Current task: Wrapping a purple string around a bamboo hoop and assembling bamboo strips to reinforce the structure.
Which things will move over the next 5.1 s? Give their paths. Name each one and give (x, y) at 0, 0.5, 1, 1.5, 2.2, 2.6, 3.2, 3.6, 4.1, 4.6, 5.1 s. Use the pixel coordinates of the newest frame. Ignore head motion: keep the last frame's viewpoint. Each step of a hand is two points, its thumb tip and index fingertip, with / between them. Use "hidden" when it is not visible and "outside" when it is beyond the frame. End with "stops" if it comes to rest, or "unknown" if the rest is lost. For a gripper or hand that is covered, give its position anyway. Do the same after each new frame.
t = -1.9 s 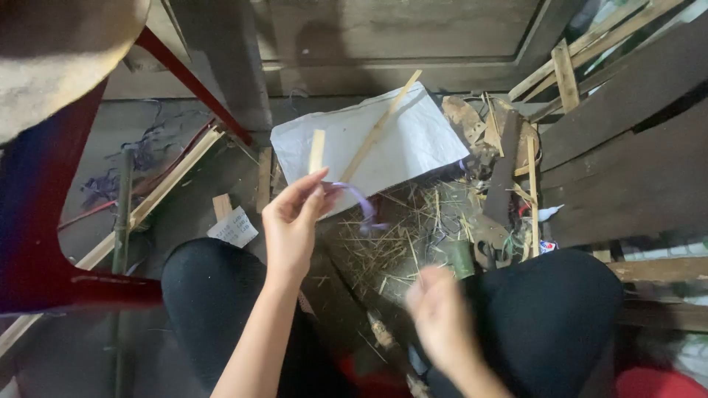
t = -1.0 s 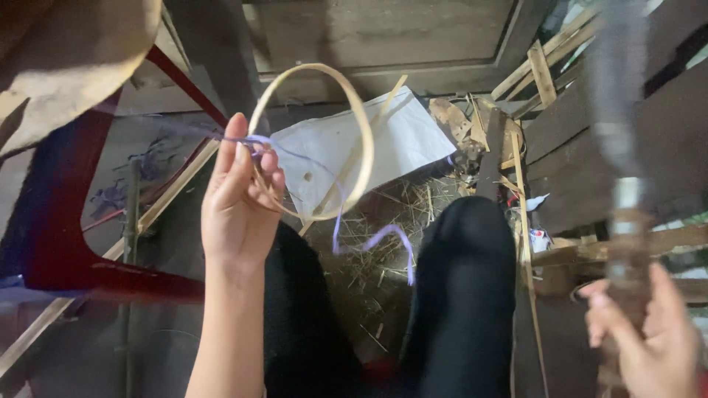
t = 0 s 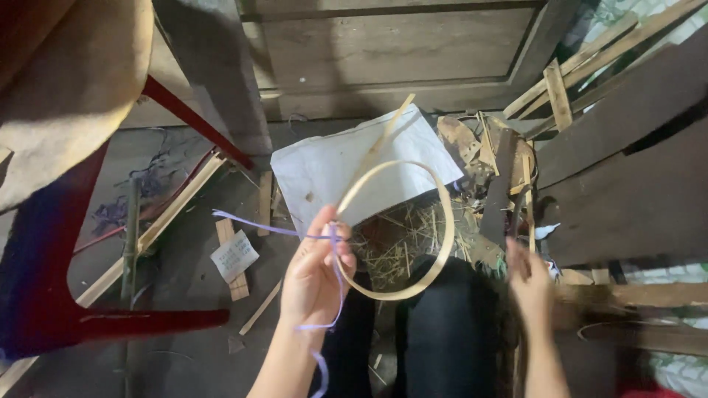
bamboo hoop: (394, 230) (378, 215) (382, 223) (384, 239) (345, 279) (343, 284) (343, 284) (341, 281) (333, 285) (337, 283) (340, 282)
purple string: (334, 249) (386, 236) (418, 241) (415, 252) (369, 264) (362, 261) (364, 261) (377, 261) (366, 260) (372, 262) (362, 276)
curved machete with wooden handle: (505, 271) (440, 274) stops
left hand: (329, 239)/(332, 207) (359, 234)/(365, 211) (381, 249)/(384, 224) (390, 272)/(389, 241) (350, 301)/(324, 265) (325, 314)/(329, 273) (349, 283)/(350, 265) (348, 284)/(354, 278) (337, 294)/(340, 290) (347, 296)/(341, 294) (340, 292)/(336, 272)
right hand: (507, 258)/(514, 245) (402, 258)/(399, 249) (407, 264)/(413, 223) (406, 252)/(398, 243) (357, 282)/(359, 280) (358, 276)/(363, 277) (358, 263)/(355, 272) (370, 264)/(361, 275) (367, 272)/(363, 270) (366, 278)/(357, 278) (357, 297)/(355, 297)

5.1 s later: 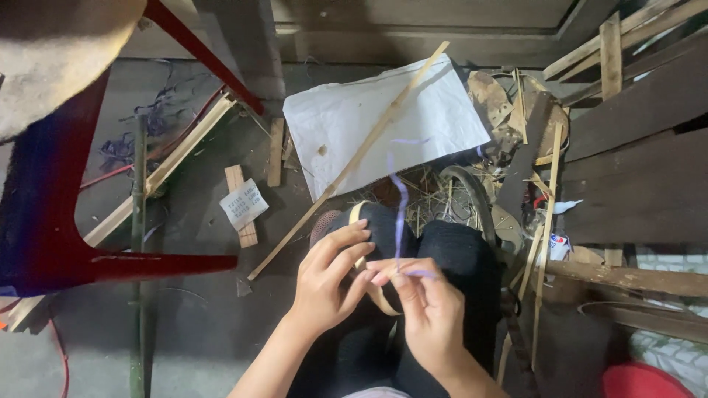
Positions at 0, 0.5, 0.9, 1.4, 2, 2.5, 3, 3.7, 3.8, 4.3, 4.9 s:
bamboo hoop: (374, 259) (363, 263) (367, 265) (362, 266) (360, 264) (359, 262) (358, 265) stops
purple string: (399, 254) (413, 250) (402, 253) (400, 251) (408, 243) (410, 243) (370, 270) (369, 264) (372, 266) (365, 268) (364, 272)
left hand: (374, 269)/(371, 247) (362, 260)/(366, 240) (363, 260)/(375, 238) (364, 261)/(371, 240) (375, 284)/(371, 266) (374, 279)/(367, 271) (370, 279)/(364, 278) (370, 282)/(361, 281) (370, 282)/(366, 277) (365, 285)/(356, 284) (351, 288)/(344, 283)
right hand: (394, 276)/(392, 276) (410, 263)/(405, 262) (402, 271)/(398, 276) (404, 261)/(397, 267) (408, 249)/(401, 252) (409, 251)/(405, 246) (378, 281)/(370, 263) (372, 285)/(366, 268) (370, 283)/(366, 276) (374, 284)/(367, 282) (377, 271)/(382, 251)

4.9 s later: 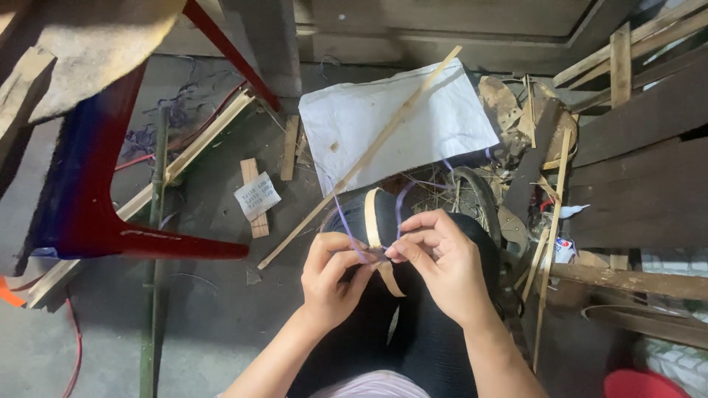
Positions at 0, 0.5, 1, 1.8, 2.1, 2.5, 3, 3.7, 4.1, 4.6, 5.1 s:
purple string: (387, 248) (386, 229) (396, 236) (390, 232) (383, 236) (385, 227) (401, 238) (394, 239) (397, 246) (390, 262) (385, 253)
left hand: (373, 263)/(368, 256) (382, 245)/(377, 244) (383, 225)/(374, 223) (381, 246)/(385, 247) (384, 232)/(386, 231) (392, 249)/(375, 239) (396, 239)/(391, 238) (374, 266)/(380, 260) (386, 260)/(382, 263) (386, 269)/(378, 274) (335, 271)/(335, 269)
right hand: (399, 247)/(405, 229) (394, 251)/(386, 246) (399, 241)/(397, 241) (397, 238)/(394, 232) (392, 242)/(390, 231) (395, 239)/(395, 231) (395, 243)/(389, 237) (397, 284)/(399, 262) (395, 276)/(402, 269) (400, 290)/(405, 287) (450, 244)/(457, 244)

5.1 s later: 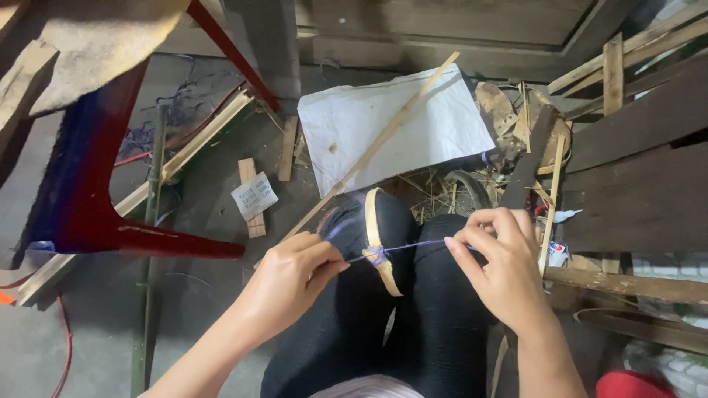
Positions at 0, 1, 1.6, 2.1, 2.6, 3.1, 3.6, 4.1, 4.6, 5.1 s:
bamboo hoop: (379, 243) (379, 243) (379, 243) (379, 243) (381, 238) (380, 245) (380, 244) (379, 243) (382, 249) (398, 251)
purple string: (385, 251) (384, 245) (385, 245) (380, 246) (383, 248) (384, 257) (384, 259) (380, 262) (380, 268) (389, 261)
left hand: (335, 268)/(335, 267) (356, 236)/(357, 263) (352, 231)/(351, 259) (331, 226)/(335, 251) (376, 262)/(365, 249) (370, 268)/(367, 256) (367, 268)/(367, 258) (358, 278)/(360, 268) (367, 268)/(363, 267) (378, 259)/(373, 259)
right hand: (451, 242)/(458, 243) (419, 199)/(430, 230) (420, 201)/(427, 228) (428, 207)/(441, 238) (412, 246)/(404, 238) (408, 244)/(401, 226) (416, 263)/(405, 237) (401, 261)/(383, 243) (393, 255)/(389, 240) (404, 239)/(384, 240)

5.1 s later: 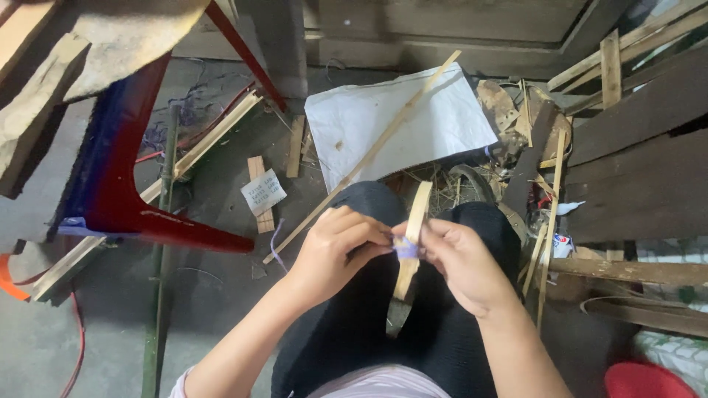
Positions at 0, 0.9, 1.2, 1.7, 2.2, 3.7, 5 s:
bamboo hoop: (412, 240) (426, 226) (418, 236) (430, 227) (421, 232) (392, 223) (402, 227)
purple string: (403, 250) (415, 229) (420, 219) (418, 216) (412, 215) (385, 223) (406, 229)
left hand: (393, 248)/(388, 247) (405, 236)/(403, 224) (408, 233)/(404, 220) (386, 229)/(387, 223) (392, 224)/(384, 226) (362, 231)/(357, 206) (373, 277)/(370, 300)
right hand: (417, 230)/(397, 231) (417, 239)/(404, 195) (418, 229)/(406, 214) (427, 221)/(420, 207) (427, 217)/(416, 193) (416, 253)/(404, 240) (506, 130)/(504, 152)

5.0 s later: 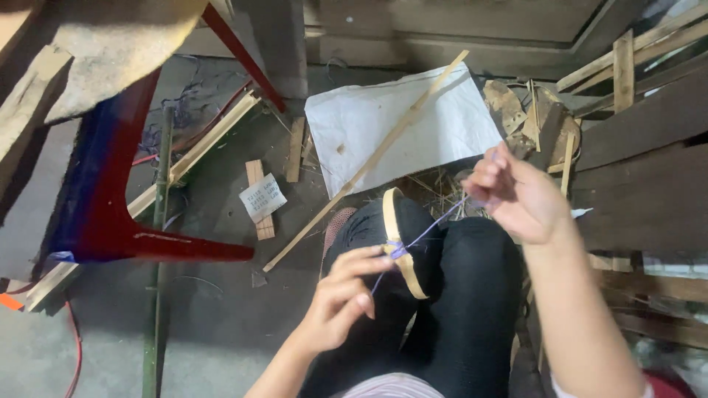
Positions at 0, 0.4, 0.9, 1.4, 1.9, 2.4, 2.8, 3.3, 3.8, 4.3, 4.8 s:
purple string: (405, 247) (407, 240) (404, 238) (403, 240) (409, 225) (400, 239) (386, 247) (358, 238) (373, 226) (375, 239) (390, 251)
left hand: (371, 299)/(367, 321) (342, 251)/(349, 284) (331, 243)/(339, 276) (331, 236)/(334, 276) (383, 251)/(380, 270) (382, 259)/(378, 277) (350, 271)/(350, 301) (385, 263)/(375, 270) (382, 249)/(383, 241) (369, 262)/(377, 241) (380, 273)/(382, 270)
right hand: (508, 142)/(506, 165) (498, 145)/(505, 166) (504, 144)/(510, 167) (505, 142)/(513, 171) (478, 109)/(481, 144) (415, 222)/(429, 212) (405, 226)/(406, 223) (384, 266)/(383, 250) (386, 231)/(383, 226) (393, 249)/(397, 199) (397, 283)/(403, 276)

